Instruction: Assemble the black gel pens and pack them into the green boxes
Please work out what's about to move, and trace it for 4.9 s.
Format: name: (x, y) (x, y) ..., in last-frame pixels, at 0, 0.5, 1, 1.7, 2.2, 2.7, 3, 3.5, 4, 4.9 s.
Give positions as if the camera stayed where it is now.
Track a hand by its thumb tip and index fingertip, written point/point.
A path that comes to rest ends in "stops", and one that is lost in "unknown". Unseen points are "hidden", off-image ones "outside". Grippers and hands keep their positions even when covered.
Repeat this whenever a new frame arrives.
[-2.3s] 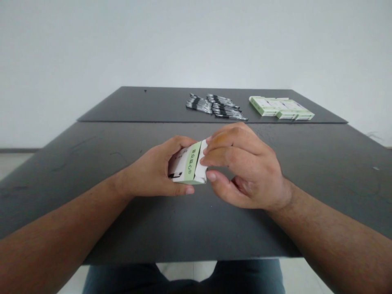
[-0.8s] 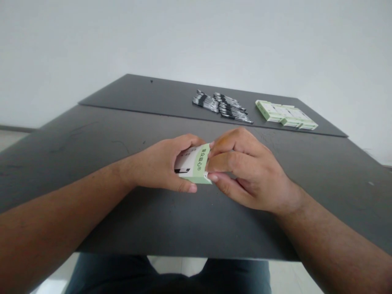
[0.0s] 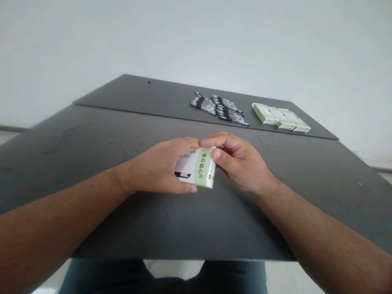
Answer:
green and white pen box: (195, 167) (194, 164) (194, 149) (198, 176) (201, 183) (213, 159) (193, 126) (203, 121) (183, 139) (187, 142)
left hand: (194, 187)/(204, 152) (195, 186)/(202, 148) (205, 171)/(193, 114) (196, 146)/(195, 141) (199, 148)/(203, 145) (209, 176)/(207, 160) (199, 145)/(195, 133) (201, 159)/(199, 148) (184, 128)/(174, 109) (176, 120)/(163, 116)
right hand: (208, 154)/(200, 146) (201, 179)/(198, 144) (197, 155)/(199, 142) (203, 156)/(205, 133) (206, 147)/(205, 146) (229, 128)/(228, 124) (193, 159)/(201, 151) (198, 154)/(198, 154) (196, 166)/(201, 171) (196, 163)/(199, 165)

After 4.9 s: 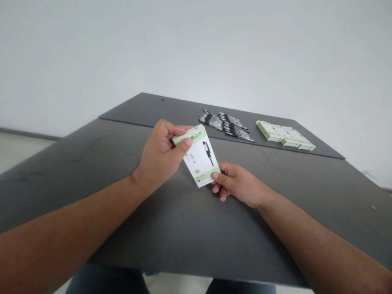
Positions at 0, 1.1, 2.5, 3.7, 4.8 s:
green and white pen box: (199, 156) (204, 145) (172, 139) (170, 137) (166, 139)
left hand: (192, 137)/(181, 134) (202, 161)/(200, 148) (177, 151)/(167, 139) (178, 149)/(167, 137) (190, 158)/(186, 157)
right hand: (205, 176)/(208, 178) (210, 169)/(206, 169) (213, 173)/(207, 161) (213, 176)/(206, 161) (263, 131)/(269, 125)

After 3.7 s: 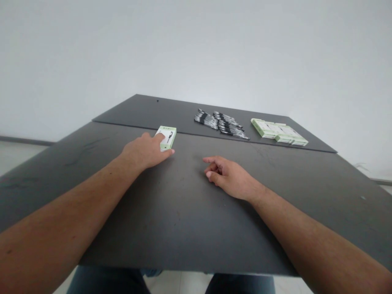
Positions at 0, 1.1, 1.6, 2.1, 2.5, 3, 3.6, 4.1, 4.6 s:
green and white pen box: (263, 128) (259, 127) (259, 128) (271, 143) (284, 159) (288, 161) stops
bunch of black gel pens: (208, 121) (208, 121) (208, 121) (208, 121) (208, 121) (208, 121) (201, 118) (200, 119) (197, 128)
small group of black gel pens: (204, 114) (204, 114) (204, 114) (204, 114) (204, 114) (204, 114) (201, 111) (200, 112) (194, 118)
left hand: (173, 149)/(163, 138) (185, 158)/(181, 157) (186, 161)/(183, 161) (189, 165)/(187, 166) (191, 165)/(188, 166) (194, 170)/(192, 171) (198, 177)/(192, 176) (199, 184)/(193, 181) (197, 180)/(192, 180)
right hand: (208, 175)/(202, 161) (257, 129)/(263, 123) (255, 132)/(263, 128) unknown

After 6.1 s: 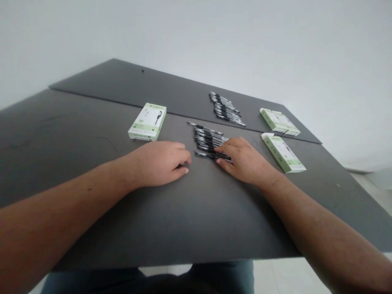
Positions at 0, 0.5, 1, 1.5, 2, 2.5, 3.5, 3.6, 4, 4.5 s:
bunch of black gel pens: (212, 148) (212, 153) (212, 152) (211, 153) (210, 155) (211, 157) (214, 160) (214, 160) (214, 160) (213, 156)
right hand: (218, 159)/(214, 151) (216, 163)/(211, 159) (222, 153)/(215, 148) (220, 155)/(215, 150) (221, 153)/(215, 146) (216, 158)/(214, 147) (229, 148)/(219, 139) (228, 148)/(219, 140) (227, 151)/(218, 141) (220, 167)/(212, 147)

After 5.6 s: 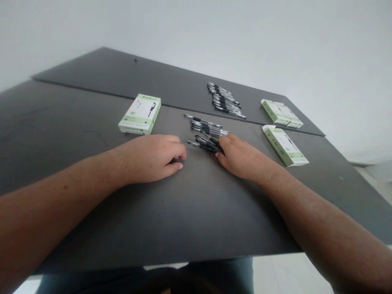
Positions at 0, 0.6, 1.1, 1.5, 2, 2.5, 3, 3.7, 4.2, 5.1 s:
green and white pen box: (285, 145) (285, 145) (285, 145) (285, 145) (285, 145) (285, 145) (282, 147) (206, 129) (203, 140) (198, 145)
bunch of black gel pens: (211, 145) (204, 137) (207, 143) (224, 140) (219, 141) (305, 110) (283, 130) (220, 141) (221, 148) (225, 163)
left hand: (179, 163)/(180, 163) (201, 137)/(210, 107) (207, 149)/(217, 106) (204, 159)/(214, 108) (203, 164)/(219, 111) (192, 157)/(206, 117) (192, 158)/(206, 123) (193, 150)/(206, 111) (176, 137)/(182, 134) (184, 136)/(168, 122)
right hand: (218, 153)/(217, 151) (197, 154)/(197, 142) (189, 164)/(200, 163) (204, 145)/(203, 148) (197, 154)/(200, 159) (294, 119)/(293, 120) (271, 144)/(281, 141) (209, 154)/(214, 139) (203, 159)/(210, 149) (212, 164)/(217, 161)

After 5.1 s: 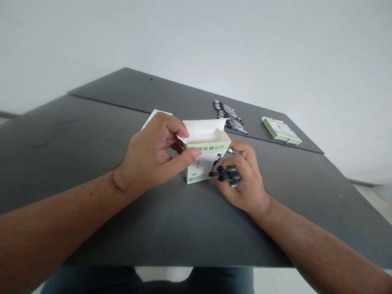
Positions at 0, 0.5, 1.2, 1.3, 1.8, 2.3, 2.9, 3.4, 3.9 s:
bunch of black gel pens: (228, 175) (262, 184) hidden hidden (285, 58) (284, 64) (272, 96) (221, 148) (220, 150)
left hand: (196, 151)/(186, 140) (202, 159)/(197, 142) (202, 160)/(200, 139) (202, 160)/(201, 139) (202, 159)/(201, 140) (202, 159)/(201, 141) (201, 160)/(201, 141) (201, 161)/(203, 140) (198, 159)/(201, 139)
right hand: (217, 175)/(222, 172) (231, 168)/(241, 167) unknown

